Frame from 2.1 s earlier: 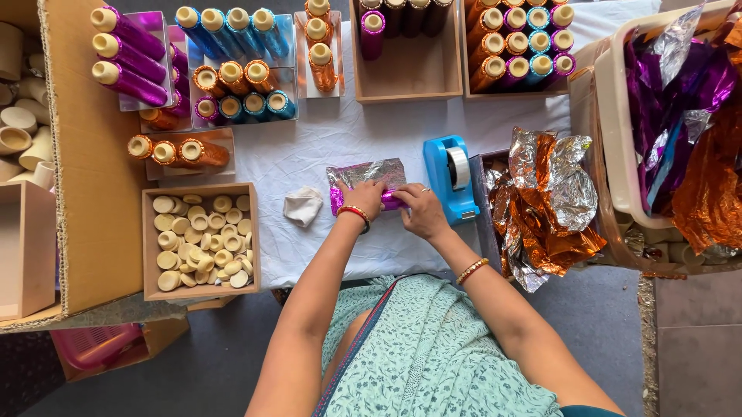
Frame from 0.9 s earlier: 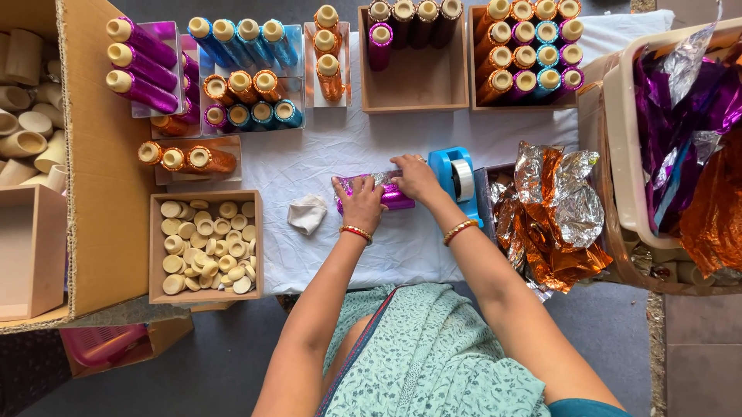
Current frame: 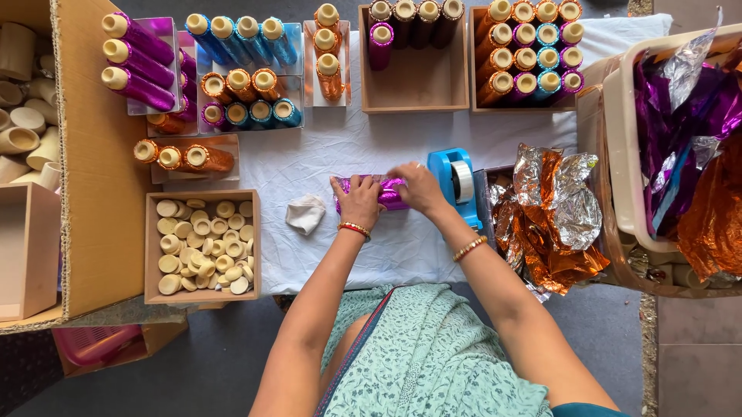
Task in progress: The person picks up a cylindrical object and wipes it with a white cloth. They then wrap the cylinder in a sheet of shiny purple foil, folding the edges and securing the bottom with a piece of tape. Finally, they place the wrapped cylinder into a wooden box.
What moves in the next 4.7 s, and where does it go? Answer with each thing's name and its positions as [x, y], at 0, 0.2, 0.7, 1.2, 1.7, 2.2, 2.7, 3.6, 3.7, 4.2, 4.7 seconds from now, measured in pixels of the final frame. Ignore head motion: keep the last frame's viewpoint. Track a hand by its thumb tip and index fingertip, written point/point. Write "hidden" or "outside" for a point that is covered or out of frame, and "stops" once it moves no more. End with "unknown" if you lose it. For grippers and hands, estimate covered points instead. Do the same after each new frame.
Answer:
left hand: [383, 209]/[378, 186] [385, 212]/[378, 191] [385, 207]/[379, 187] [388, 180]/[389, 169] [393, 190]/[391, 187] [388, 192]/[392, 196] [383, 210]/[389, 200] [382, 208]/[388, 202] [381, 206]/[388, 200] [354, 197]/[360, 184] [344, 194]/[345, 195]
right hand: [400, 182]/[392, 173] [397, 210]/[394, 192] [397, 212]/[399, 187] [399, 212]/[401, 190] [398, 211]/[398, 182] [401, 216]/[402, 187] [399, 216]/[402, 194] [399, 213]/[400, 187] [400, 209]/[393, 188] [397, 209]/[389, 197] [396, 210]/[388, 197]

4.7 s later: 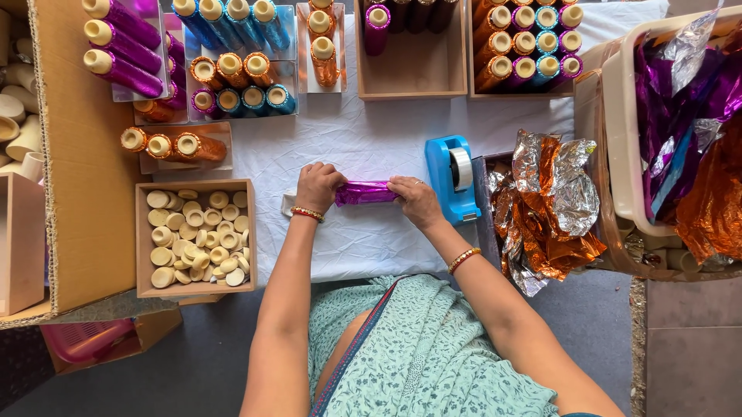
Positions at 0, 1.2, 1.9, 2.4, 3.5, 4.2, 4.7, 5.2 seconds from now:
strip of clear tape: hidden hidden hidden [470, 216] [471, 226] [392, 214] [368, 205] [363, 197]
left hand: [342, 182]/[344, 183] [376, 198]/[385, 188] [379, 199]/[384, 189] stops
right hand: [396, 197]/[387, 184] [423, 220]/[421, 210] [470, 211]/[474, 209] [476, 211]/[480, 203] [468, 228]/[484, 216] [396, 220]/[397, 206] [368, 212]/[367, 199] [367, 209]/[359, 196]

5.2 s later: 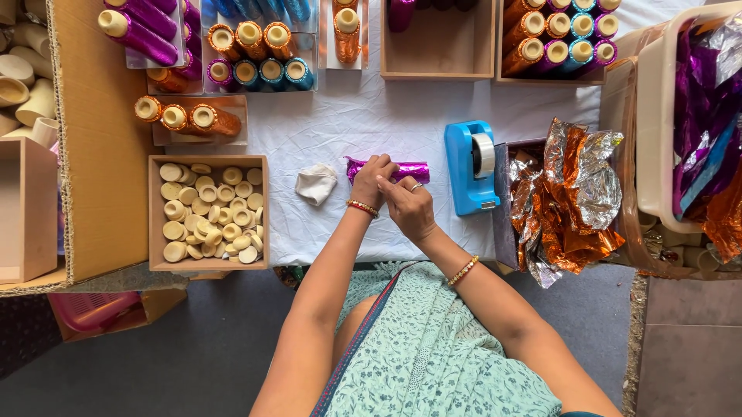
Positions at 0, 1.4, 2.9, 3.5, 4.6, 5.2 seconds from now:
strip of clear tape: [380, 177] [380, 170] [386, 169] [390, 169] [399, 168] hidden
right hand: [383, 189]/[377, 175] [379, 180]/[376, 162] [388, 169]/[388, 164] [393, 167]/[392, 163] [407, 165]/[408, 163] [405, 166]/[406, 162]

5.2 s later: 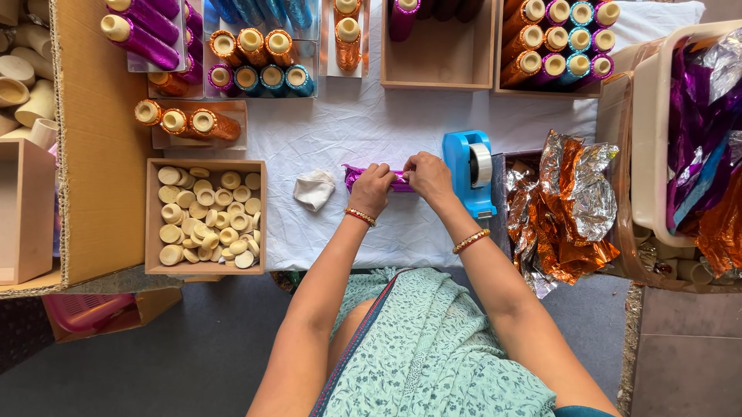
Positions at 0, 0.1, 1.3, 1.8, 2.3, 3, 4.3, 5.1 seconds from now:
purple foil-wrapped cylinder: [385, 180] [384, 179] [385, 178] [386, 180] [390, 177] [405, 156] stops
left hand: [391, 188]/[394, 180] [391, 188]/[394, 180] [390, 187]/[393, 180] [388, 186]/[392, 179] [393, 179]/[390, 169] [375, 146]/[383, 133] [388, 159]/[397, 145] [394, 172]/[404, 150]
right hand: [405, 173]/[406, 170] [404, 173]/[406, 165] [406, 215]/[403, 181] [404, 198]/[403, 169] [407, 182]/[401, 165] [407, 175]/[404, 149] [402, 173]/[407, 150] [402, 170]/[409, 156]

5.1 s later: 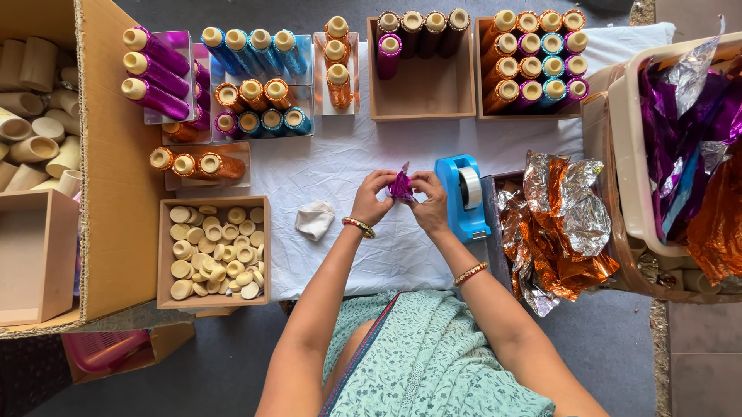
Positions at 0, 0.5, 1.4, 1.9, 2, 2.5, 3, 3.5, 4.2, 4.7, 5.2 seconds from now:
left hand: [390, 198]/[398, 177] [396, 197]/[397, 184] [403, 186]/[399, 185] [396, 187]/[396, 176] [396, 185]/[395, 176] stops
right hand: [397, 196]/[403, 183] [397, 197]/[406, 174] [406, 189]/[410, 188] [405, 190]/[408, 178] [405, 187]/[407, 175] [401, 178]/[404, 177] [401, 183]/[405, 180] [401, 184]/[404, 179] [400, 180]/[402, 177] [398, 182]/[403, 181] [404, 189]/[404, 181]

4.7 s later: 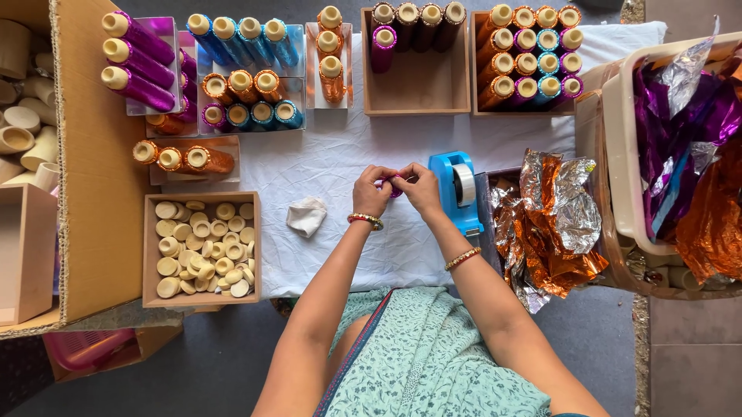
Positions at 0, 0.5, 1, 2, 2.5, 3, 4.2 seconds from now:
purple foil-wrapped cylinder: [392, 185] [395, 184] [393, 184] [368, 135] stops
crumpled white cloth: [306, 215] [306, 215] [306, 215] [306, 215] [344, 202] [366, 178] [358, 182]
left hand: [388, 179]/[395, 172] [391, 176]/[396, 173] [390, 188]/[396, 175] [309, 218]/[287, 204] [347, 203]/[341, 200] [266, 204]/[264, 199] [244, 197]/[226, 190]
right hand: [394, 177]/[399, 176] [399, 184]/[400, 176] [400, 185]/[401, 178] [362, 158]/[368, 122] [361, 206]/[371, 178] [380, 203]/[383, 193] [350, 300]/[347, 297]

